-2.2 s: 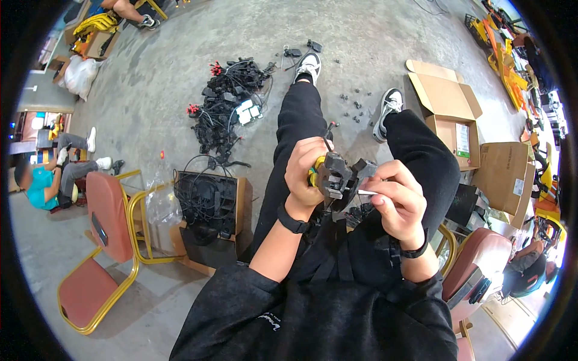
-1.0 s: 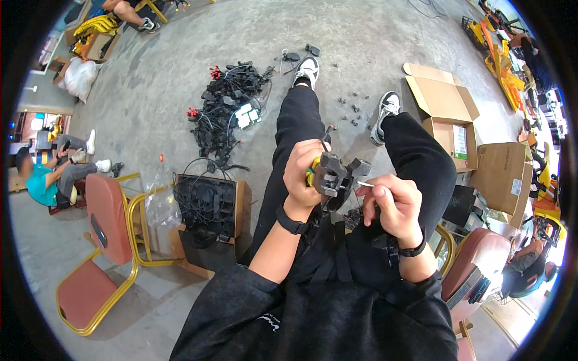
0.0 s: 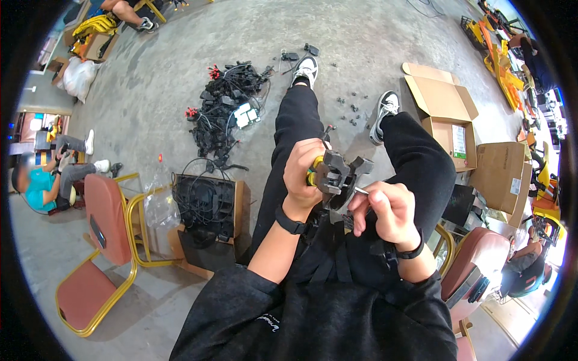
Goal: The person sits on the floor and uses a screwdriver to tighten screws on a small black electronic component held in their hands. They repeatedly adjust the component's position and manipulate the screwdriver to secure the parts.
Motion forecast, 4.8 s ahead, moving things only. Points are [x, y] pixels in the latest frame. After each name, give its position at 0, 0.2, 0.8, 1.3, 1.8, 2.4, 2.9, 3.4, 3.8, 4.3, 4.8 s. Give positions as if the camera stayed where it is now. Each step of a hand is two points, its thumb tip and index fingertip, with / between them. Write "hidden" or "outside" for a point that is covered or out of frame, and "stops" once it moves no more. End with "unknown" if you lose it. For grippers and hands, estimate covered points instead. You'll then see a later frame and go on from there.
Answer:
green and yellow handled pliers: [315, 171] [315, 172] [312, 171] [313, 169] [311, 169] [311, 166] [320, 154] [341, 184] [348, 200] [305, 65] [270, 49]
silver L-shaped hex key: [364, 192] [372, 226] [404, 160] [391, 161] [360, 185] [358, 186] [388, 188] [427, 166] [424, 151] [405, 155] [368, 168]
black clamp-shaped component with cable: [343, 178] [342, 178] [337, 176] [336, 174] [334, 173] [330, 170] [344, 160] [367, 202] hidden hidden hidden
left hand: [335, 165]/[323, 150] [335, 165]/[323, 151] [331, 161]/[322, 147] [332, 162]/[324, 149] [329, 160]/[324, 151] [329, 158]/[324, 148] [337, 155]/[325, 137] [348, 190]/[354, 187] [359, 211]/[360, 205] [293, 80]/[289, 73] [271, 61]/[265, 56]
right hand: [369, 192]/[355, 205] [365, 179]/[349, 203] [357, 192]/[359, 177] [358, 193]/[365, 184] [361, 187]/[357, 191] [357, 193]/[357, 193] [405, 158]/[394, 178] [448, 149]/[435, 161] [429, 150]/[419, 162] [414, 133]/[406, 141] [380, 181]/[371, 190]

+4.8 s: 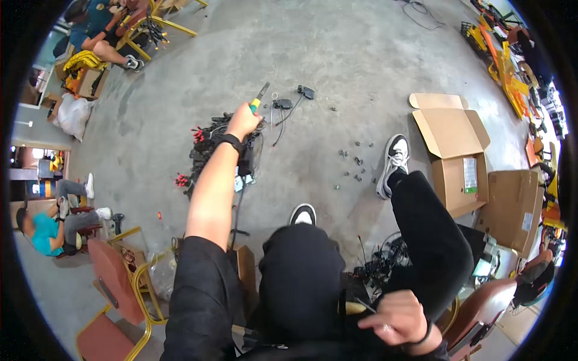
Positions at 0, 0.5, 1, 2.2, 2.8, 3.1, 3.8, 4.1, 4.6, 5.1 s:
green and yellow handled pliers: [256, 103] [278, 122] [263, 112] [309, 350] [328, 334] [327, 339] [328, 336] [328, 341] [329, 342] [319, 342]
silver L-shaped hex key: [366, 306] [367, 302] [369, 298] outside [381, 356] outside outside outside outside outside
black clamp-shaped component with cable: [283, 104] [282, 104] [290, 126] outside outside outside outside outside outside outside
left hand: [259, 117]/[252, 112] [279, 132]/[272, 128] [270, 128]/[265, 120] [327, 345]/[319, 343] [333, 325]/[334, 327] [335, 328]/[337, 329] [351, 326]/[349, 319] [350, 331]/[346, 324] [347, 332]/[350, 321] [338, 328]/[344, 323]
right hand: [374, 327]/[365, 327] [445, 270]/[425, 279] [406, 257]/[394, 280] outside outside outside outside/[347, 353] outside/[344, 359] outside outside

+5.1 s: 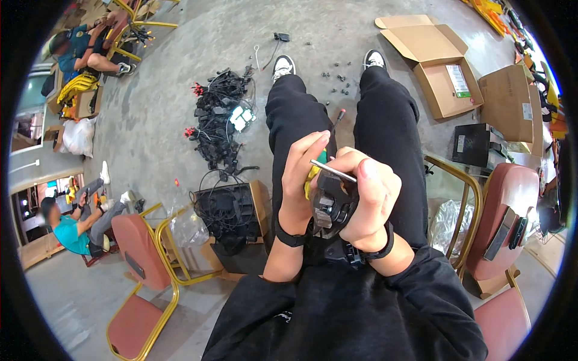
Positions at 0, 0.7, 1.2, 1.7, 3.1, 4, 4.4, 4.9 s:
green and yellow handled pliers: [312, 179] [314, 179] [323, 179] [316, 179] [305, 125] [308, 122] [310, 123] [305, 128]
silver L-shaped hex key: [337, 172] [335, 186] [351, 182] [348, 171] [355, 100] [359, 153] [356, 150] [341, 102]
black clamp-shaped component with cable: [333, 202] [331, 213] [346, 208] [345, 200] [316, 100] [323, 112] [325, 111] [317, 100]
left hand: [330, 163]/[325, 136] [327, 172]/[317, 142] [343, 170]/[332, 141] [336, 189]/[322, 143] [286, 120]/[312, 129] [300, 130]/[311, 128] [302, 128]/[314, 132] [287, 120]/[315, 129]
right hand: [367, 164]/[321, 172] [356, 188]/[328, 182] [378, 181]/[337, 180] [371, 164]/[335, 173] [362, 102]/[356, 129] [360, 104]/[358, 137] [356, 109]/[357, 137] [349, 109]/[351, 105]

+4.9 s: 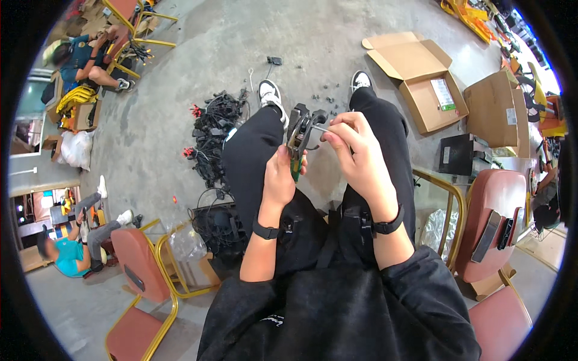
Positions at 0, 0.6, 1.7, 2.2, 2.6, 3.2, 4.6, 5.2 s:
green and yellow handled pliers: [294, 152] [234, 16] [270, 41] [265, 47] [258, 39] [267, 44] [264, 38] [263, 39]
silver L-shaped hex key: [323, 130] [295, 3] [307, 34] [301, 38] [315, 42] [313, 10] [305, 11] [323, 42]
black clamp-shaped component with cable: [304, 127] outside [285, 22] [279, 27] stops
left hand: [278, 146]/[304, 152] [214, 7]/[252, 18] [254, 33]/[282, 44] [246, 39]/[275, 50] [254, 40]/[260, 41] [250, 37]/[274, 48] [248, 35]/[269, 44] [254, 39]/[260, 40]
right hand: [329, 136]/[332, 132] outside/[274, 4] [310, 12]/[306, 37] [304, 13]/[301, 41] [308, 14]/[305, 31] [300, 17]/[299, 15] [305, 15]/[295, 29] [310, 15]/[297, 26]

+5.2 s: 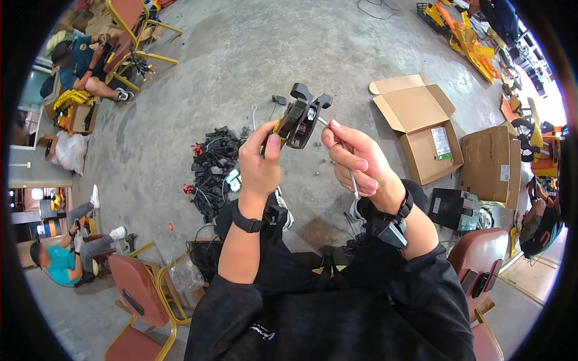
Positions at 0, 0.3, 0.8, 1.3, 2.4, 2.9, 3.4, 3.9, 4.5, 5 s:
green and yellow handled pliers: [284, 128] [285, 127] [286, 130] [261, 127] [253, 134] [277, 135] [286, 134] [281, 131] [283, 131] [285, 123]
silver L-shaped hex key: [350, 165] [353, 162] [342, 123] hidden [315, 154] [322, 139] [338, 155] [334, 154] [326, 148] [343, 150]
black clamp-shaped component with cable: [306, 116] [306, 116] [306, 109] [266, 96] [259, 105] [296, 112] [302, 116] [299, 118] [300, 110] [304, 114]
left hand: [275, 133]/[279, 124] [277, 133]/[281, 124] [272, 124]/[291, 135] [240, 120]/[274, 126] [231, 130]/[270, 129] [261, 128]/[283, 133] [271, 133]/[290, 137] [269, 133]/[283, 133] [271, 124]/[290, 133] [274, 128]/[282, 127]
right hand: [341, 120]/[327, 142] [343, 117]/[330, 141] [326, 127]/[328, 121] outside [314, 179]/[302, 169] [327, 128]/[311, 149] [343, 126]/[323, 149] [339, 127]/[319, 150] [334, 124]/[314, 144] [343, 120]/[330, 134]

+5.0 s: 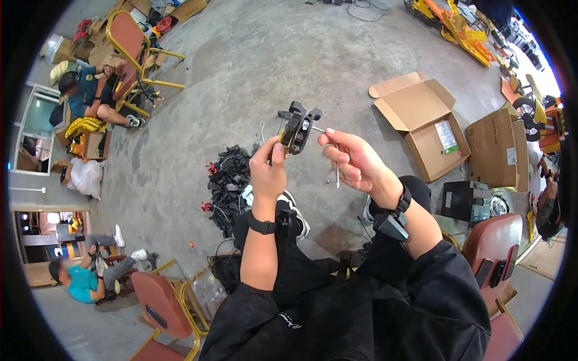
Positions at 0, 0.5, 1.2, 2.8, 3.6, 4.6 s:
silver L-shaped hex key: [337, 155] [318, 131] [335, 161] [329, 155] [329, 152] [323, 153]
right hand: [334, 129]/[324, 143] [324, 137]/[318, 131] [330, 132]/[315, 149] [330, 128]/[317, 148] [328, 129]/[316, 146] [326, 128]/[313, 150]

